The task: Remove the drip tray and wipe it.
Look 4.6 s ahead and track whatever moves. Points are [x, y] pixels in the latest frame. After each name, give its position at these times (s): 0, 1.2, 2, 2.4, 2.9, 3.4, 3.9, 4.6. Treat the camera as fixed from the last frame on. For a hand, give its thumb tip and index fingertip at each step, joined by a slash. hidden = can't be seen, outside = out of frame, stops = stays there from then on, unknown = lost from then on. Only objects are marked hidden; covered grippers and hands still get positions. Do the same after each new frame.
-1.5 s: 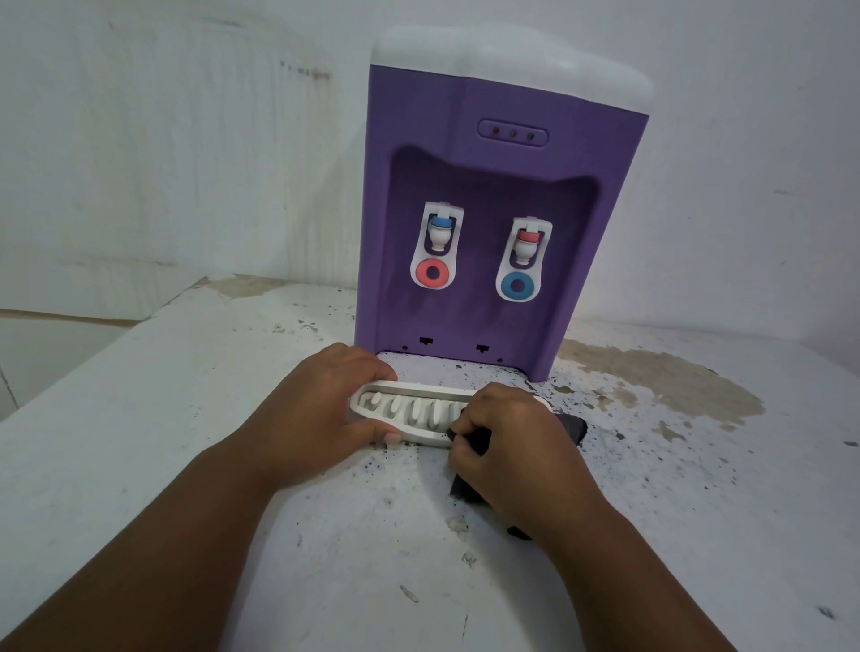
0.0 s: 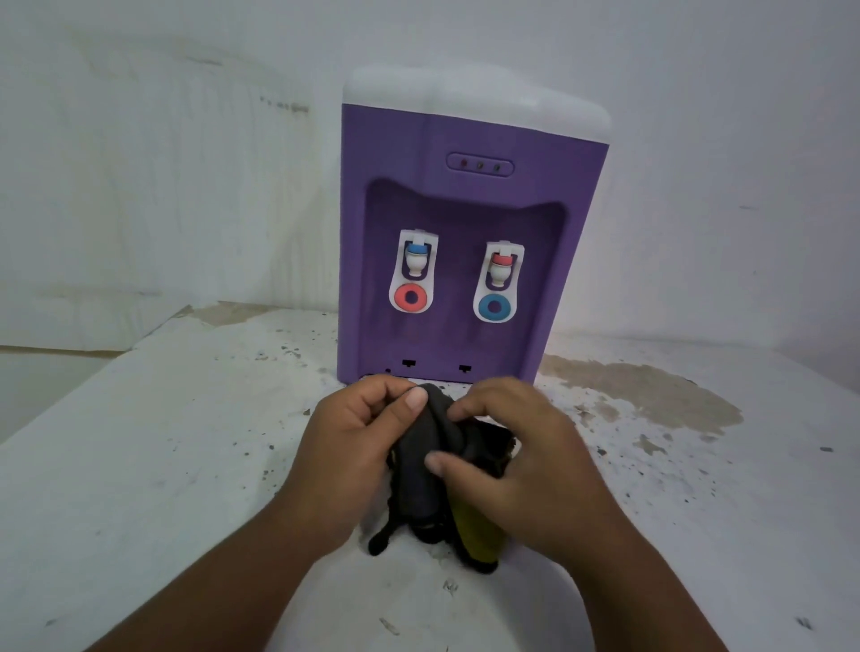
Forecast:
white slotted drip tray: hidden [482, 423] hidden hidden [420, 440] [423, 438] [431, 438] [438, 440]
olive green and dark gray cloth: [441, 477] [487, 521] [485, 517] [528, 492] [553, 557] [548, 567] [587, 494] [598, 492]
left hand: [418, 393]/[433, 401] [445, 410]/[449, 393] [456, 406]/[461, 390] [446, 400]/[440, 379] [390, 454]/[375, 396] [383, 468]/[380, 414] [395, 471]/[393, 411] [400, 474]/[399, 413]
right hand: [435, 457]/[445, 426] [518, 441]/[504, 446] [489, 419]/[504, 423] [590, 356]/[593, 375] [457, 437]/[455, 434] [455, 462]/[441, 454] [463, 450]/[445, 434] [466, 458]/[447, 440]

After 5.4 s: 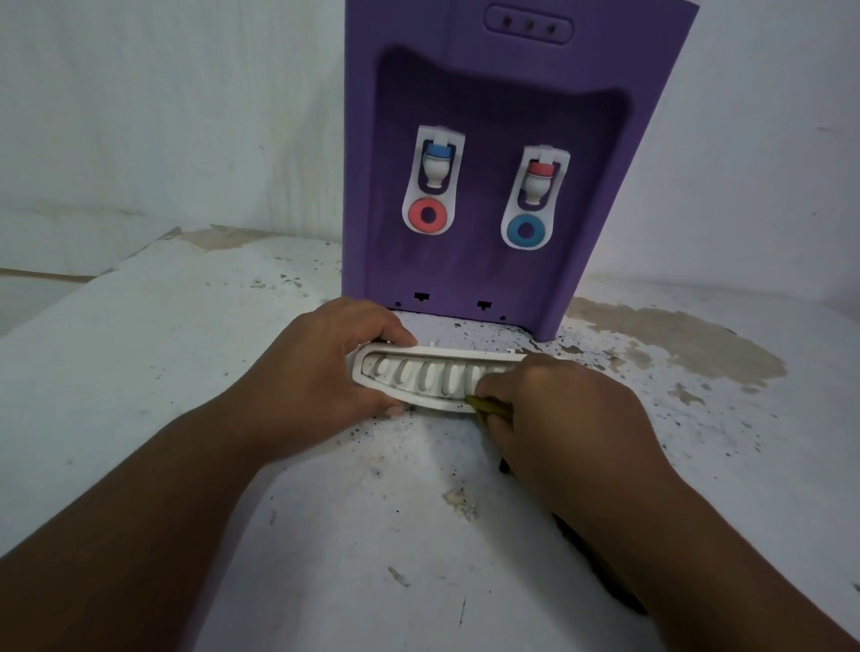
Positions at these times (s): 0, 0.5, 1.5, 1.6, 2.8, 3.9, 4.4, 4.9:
white slotted drip tray: [460, 379] [457, 378] [458, 379] [461, 379] [471, 371] hidden [500, 350] [500, 350]
olive green and dark gray cloth: [494, 409] [474, 402] [482, 403] [485, 404] [572, 547] [516, 404] [472, 389] [644, 391]
left hand: [407, 413]/[415, 342] [406, 412]/[396, 358] [412, 411]/[410, 351] [410, 409]/[415, 343] [410, 402]/[415, 318] [503, 379]/[494, 349] [385, 276]/[409, 283] [439, 326]/[416, 325]
right hand: [488, 392]/[462, 382] [482, 394]/[464, 379] [498, 393]/[476, 393] [503, 396]/[481, 401] [485, 393]/[457, 395] [526, 315]/[522, 304] [487, 394]/[492, 399] [775, 234]/[691, 252]

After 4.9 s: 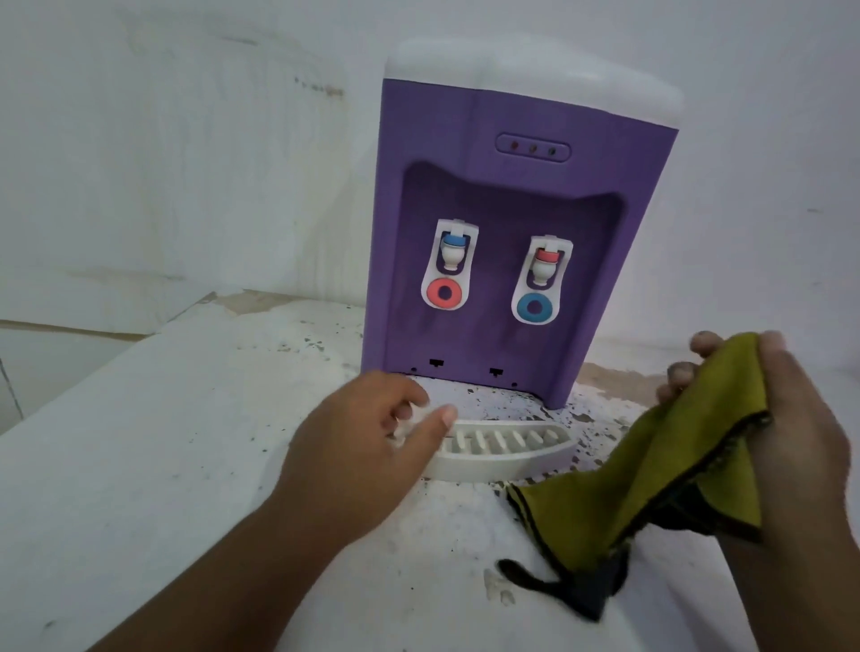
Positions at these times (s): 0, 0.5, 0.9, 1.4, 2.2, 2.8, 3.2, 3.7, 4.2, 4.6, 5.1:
white slotted drip tray: [480, 448] [474, 449] [478, 446] [483, 447] [480, 445] [481, 445] [482, 444] [477, 441] [475, 440] [477, 437] [480, 427]
olive green and dark gray cloth: [652, 470] [553, 530] [537, 550] [545, 537] [539, 547] [550, 538] [538, 545] [528, 534] [495, 535] [488, 531] [468, 529]
left hand: [456, 406]/[433, 400] [415, 483]/[405, 430] [421, 477]/[408, 429] [422, 482]/[410, 431] [419, 482]/[413, 425] [423, 479]/[414, 423] [419, 480]/[411, 425] [418, 475]/[410, 424] [423, 474]/[413, 423] [427, 474]/[418, 423] [443, 482]/[433, 431]
right hand: [761, 329]/[687, 339] [532, 433]/[510, 433] [540, 524]/[519, 504] [537, 458]/[519, 450] [526, 486]/[515, 468] [530, 468]/[517, 469] [507, 480]/[503, 468] [512, 475]/[492, 466] [490, 493]/[478, 478] [498, 502]/[483, 481] [461, 464]/[453, 452]

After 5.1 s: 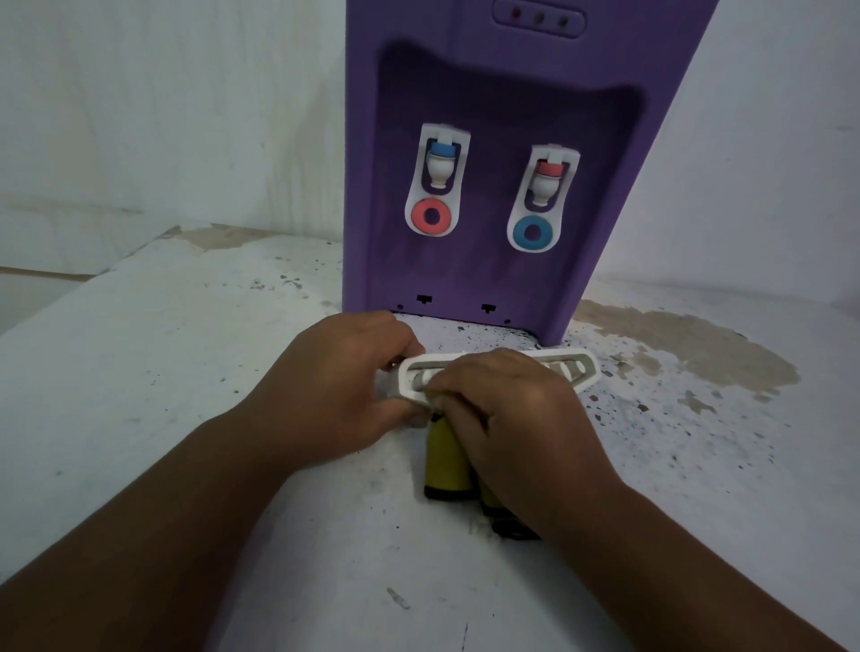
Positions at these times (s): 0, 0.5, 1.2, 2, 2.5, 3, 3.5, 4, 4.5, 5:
white slotted drip tray: [470, 363] [475, 375] [485, 385] [469, 377] [460, 380] [464, 381] [460, 379] [457, 376] [463, 376] [483, 361]
olive green and dark gray cloth: [457, 468] [481, 473] [541, 468] [548, 465] [503, 462] [495, 468] [486, 470] [550, 460] [493, 462] [449, 468]
left hand: [430, 421]/[420, 368] [424, 430]/[418, 373] [416, 423]/[409, 372] [400, 412]/[403, 337] [400, 415]/[403, 340] [400, 422]/[404, 342] [405, 423]/[409, 344] [386, 414]/[398, 337] [394, 421]/[412, 346] [432, 414]/[437, 315]
right hand: [450, 402]/[441, 389] [485, 419]/[458, 414] [529, 393]/[494, 393] [535, 397]/[502, 386] [497, 413]/[480, 406] [493, 436]/[481, 421] [491, 431]/[469, 420] [548, 393]/[521, 388] [494, 419]/[478, 413] [444, 399]/[421, 390]

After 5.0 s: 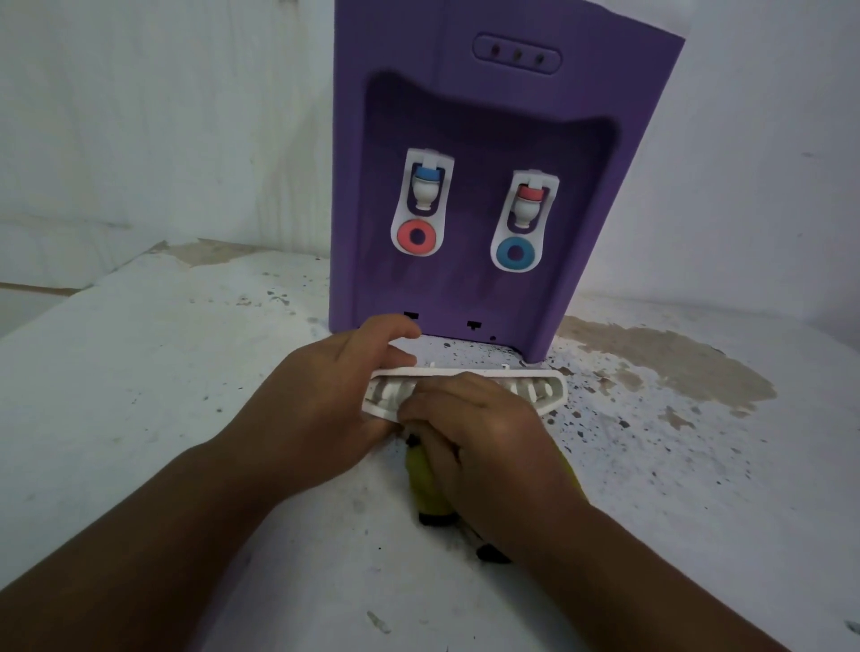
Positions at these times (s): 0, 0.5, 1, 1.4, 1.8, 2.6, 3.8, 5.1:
white slotted drip tray: [464, 382] [445, 393] [465, 393] [465, 393] [465, 393] [465, 393] [455, 406] [455, 406]
olive green and dark gray cloth: [431, 487] [542, 444] [519, 436] [486, 453] [436, 434] [544, 442] [546, 465] [534, 504]
left hand: [416, 432]/[421, 334] [399, 426]/[399, 340] [444, 411]/[431, 337] [449, 383]/[441, 351] [389, 346]/[403, 334] [449, 405]/[446, 356] [410, 442]/[411, 380] [407, 446]/[407, 382]
right hand: [428, 418]/[405, 409] [548, 349]/[542, 333] [526, 347]/[516, 334] [487, 361]/[475, 341] [432, 428]/[462, 401] [645, 294]/[616, 304] [508, 343]/[514, 327] [488, 401]/[471, 386]

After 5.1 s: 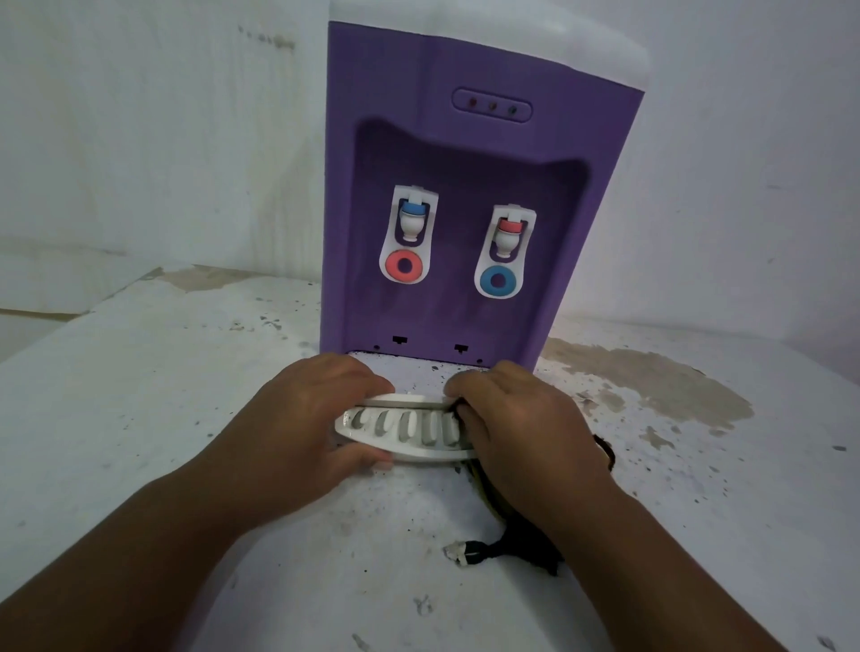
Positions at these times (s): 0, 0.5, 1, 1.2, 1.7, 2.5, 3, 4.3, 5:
white slotted drip tray: [438, 429] [440, 427] [437, 428] [441, 428] [385, 432] [429, 427] [441, 427] [448, 435] [458, 431]
olive green and dark gray cloth: [517, 524] [518, 525] [517, 512] [511, 506] [566, 448] [516, 535] [519, 512] [535, 505] [538, 498]
left hand: [394, 468]/[394, 406] [391, 473]/[394, 403] [394, 467]/[391, 406] [401, 469]/[398, 407] [413, 469]/[406, 407] [400, 471]/[396, 405] [396, 474]/[394, 405] [404, 488]/[390, 419] [430, 490]/[407, 437]
right hand: [473, 423]/[456, 409] [478, 411]/[462, 416] [464, 420]/[453, 402] [464, 397]/[452, 384] [414, 413]/[409, 404] [454, 416]/[439, 416] [508, 422]/[484, 423] [556, 421]/[563, 443] [542, 411]/[561, 431]

